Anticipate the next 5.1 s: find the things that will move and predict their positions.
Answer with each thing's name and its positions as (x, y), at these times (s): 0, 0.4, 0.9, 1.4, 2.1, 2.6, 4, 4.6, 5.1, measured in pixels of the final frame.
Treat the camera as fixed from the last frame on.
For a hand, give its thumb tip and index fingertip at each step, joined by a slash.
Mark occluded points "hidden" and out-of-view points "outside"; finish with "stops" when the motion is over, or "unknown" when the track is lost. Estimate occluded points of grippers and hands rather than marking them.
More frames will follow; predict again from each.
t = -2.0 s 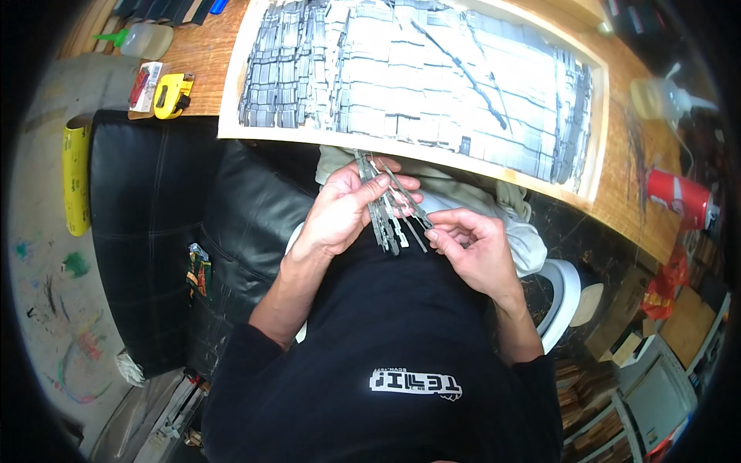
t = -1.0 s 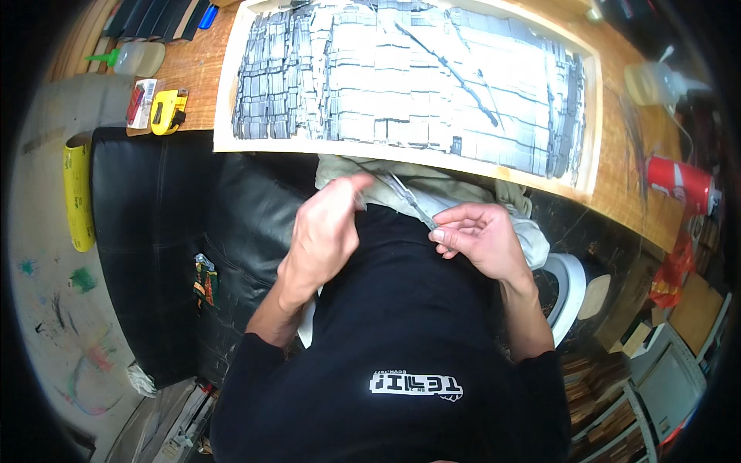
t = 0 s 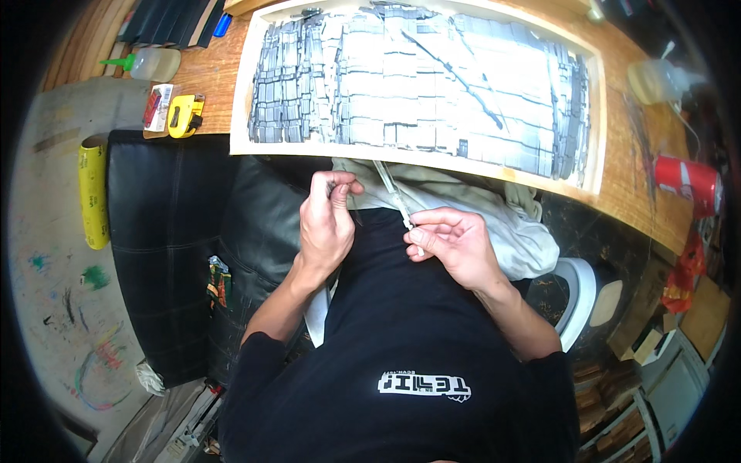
bundle of thin grey strips: (396, 197) (368, 222) (365, 210) (370, 211) (372, 214) (373, 208) (351, 211) (397, 221) (401, 217)
left hand: (355, 189)/(355, 180) (364, 192)/(375, 191) (367, 186)/(375, 188) (375, 182)/(382, 188) (372, 181)/(383, 185) (349, 168)/(365, 170) (350, 186)/(363, 188) (359, 229)/(364, 227) (379, 229)/(381, 230)
right hand: (413, 233)/(407, 219) (401, 216)/(401, 203) (411, 221)/(408, 209) (414, 220)/(411, 209) (423, 205)/(419, 198) (420, 223)/(422, 213) (431, 218)/(429, 208) (441, 229)/(437, 223) (426, 220)/(421, 212)

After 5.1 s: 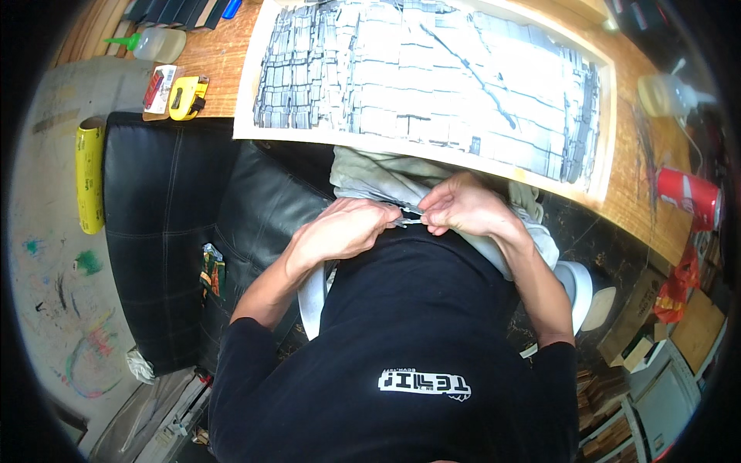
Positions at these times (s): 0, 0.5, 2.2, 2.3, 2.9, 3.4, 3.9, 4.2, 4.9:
bundle of thin grey strips: (403, 213) (354, 204) (371, 202) (371, 202) (380, 208) (380, 206) stops
left hand: (380, 224)/(382, 225) (347, 171)/(361, 174) (366, 165)/(377, 163) (366, 164)/(377, 163) (378, 173)/(386, 167) (363, 162)/(381, 164) (355, 158)/(380, 160) stops
right hand: (427, 217)/(422, 209) (403, 209)/(404, 199) (419, 234)/(418, 220) (419, 234)/(417, 220) (415, 247)/(412, 235) (409, 249)/(406, 235) (424, 243)/(419, 235) (413, 258)/(409, 246) (414, 251)/(411, 237)

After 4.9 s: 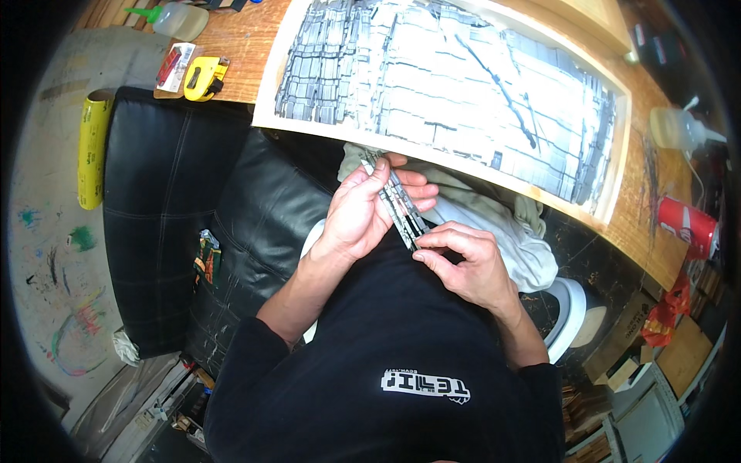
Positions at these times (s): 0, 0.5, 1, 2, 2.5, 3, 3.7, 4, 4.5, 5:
bundle of thin grey strips: (395, 204) (397, 203) (397, 205) (397, 203) (399, 200) (402, 201) (407, 204) (408, 204) (411, 204) (404, 204)
left hand: (375, 159)/(401, 161) (383, 160)/(407, 166) (379, 159)/(408, 160) (373, 156)/(396, 161) (381, 155)/(410, 163) (383, 157)/(409, 163) (392, 165)/(426, 164) (397, 172)/(428, 170) (401, 177)/(424, 170) (390, 172)/(403, 162)
right hand: (421, 256)/(420, 242) (425, 254)/(422, 241) (428, 246)/(428, 235) (431, 252)/(429, 241) (436, 251)/(431, 238) (429, 250)/(427, 238) (420, 243)/(420, 235) (422, 242)/(423, 235) (433, 242)/(436, 236) (426, 261)/(425, 250)

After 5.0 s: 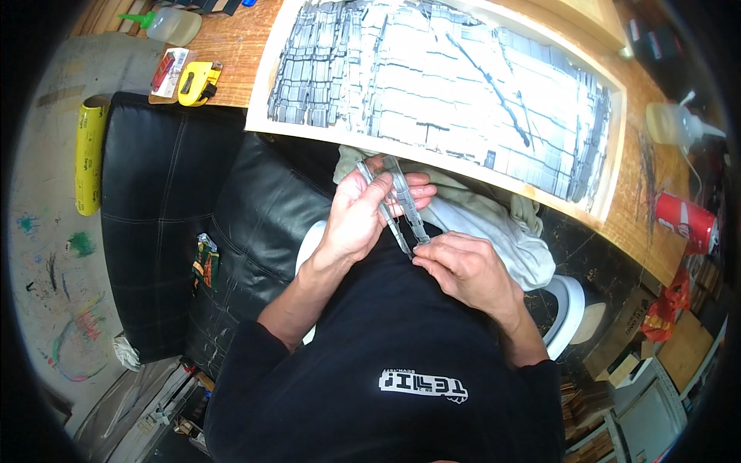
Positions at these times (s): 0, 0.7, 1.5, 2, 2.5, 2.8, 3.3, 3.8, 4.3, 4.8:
left hand: (385, 173)/(398, 162) (377, 168)/(389, 160) (385, 172)/(396, 160) (381, 167)/(404, 161) (375, 159)/(407, 155) (377, 162)/(407, 157) (385, 168)/(412, 164) stops
right hand: (422, 262)/(421, 251) (432, 274)/(428, 265) (426, 254)/(419, 242) (424, 260)/(418, 248) (423, 261)/(417, 246) (418, 259)/(417, 245) (422, 254)/(420, 244) (427, 253)/(425, 241) (419, 259)/(416, 247) (420, 255)/(414, 244)

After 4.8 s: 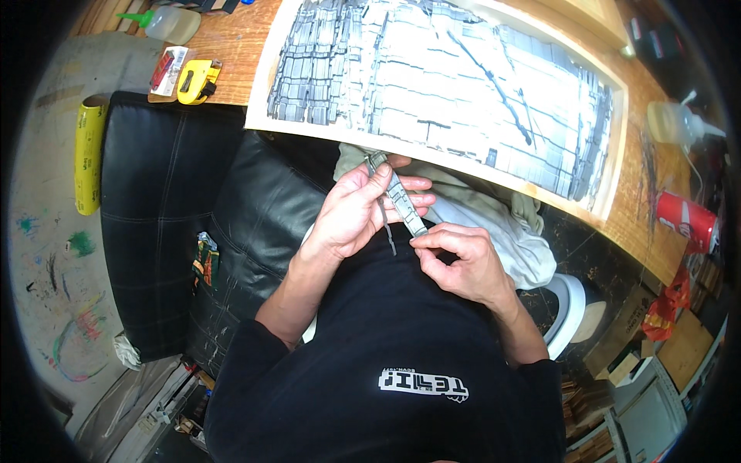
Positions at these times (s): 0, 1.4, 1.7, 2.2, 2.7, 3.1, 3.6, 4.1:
bundle of thin grey strips: (398, 199) (427, 191) (424, 190) (407, 181) (383, 193) (385, 196) (390, 196) (394, 195)
left hand: (384, 163)/(409, 163) (354, 177)/(378, 176) (323, 211)/(337, 194) (358, 205)/(370, 204) (346, 172)/(367, 174) (359, 172)/(374, 177) (369, 175)/(380, 169) (361, 169)/(376, 158)
right hand: (421, 254)/(415, 243) (429, 230)/(427, 222) (424, 227)/(422, 219) (407, 219)/(405, 212) (404, 239)/(399, 230) (419, 242)/(412, 233) (422, 246)/(413, 237) (412, 251)/(409, 240)

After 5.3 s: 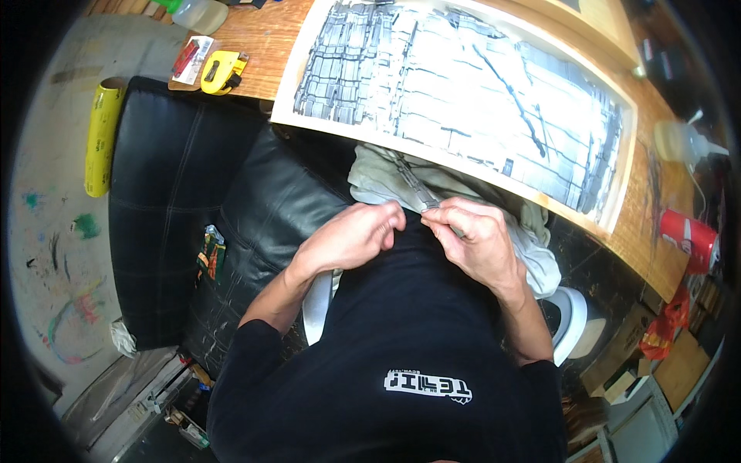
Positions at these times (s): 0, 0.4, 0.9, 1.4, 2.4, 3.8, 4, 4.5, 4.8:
bundle of thin grey strips: (419, 191) (396, 197) (394, 202) (451, 232) (452, 227) (420, 203) (388, 185) (422, 211) (429, 210)
left hand: (389, 219)/(394, 225) (374, 174)/(389, 178) (377, 169)/(399, 155) (455, 213)/(468, 208) (458, 196)/(477, 202) (416, 175)/(424, 171) (383, 157)/(397, 154) (422, 183)/(441, 184) (426, 182)/(448, 185)
right hand: (431, 228)/(427, 218) (418, 248)/(414, 239) (420, 256)/(412, 248) (440, 296)/(440, 284) (449, 283)/(458, 245) (445, 273)/(443, 260) (467, 291)/(466, 285) (442, 265)/(437, 253) (436, 274)/(432, 255)

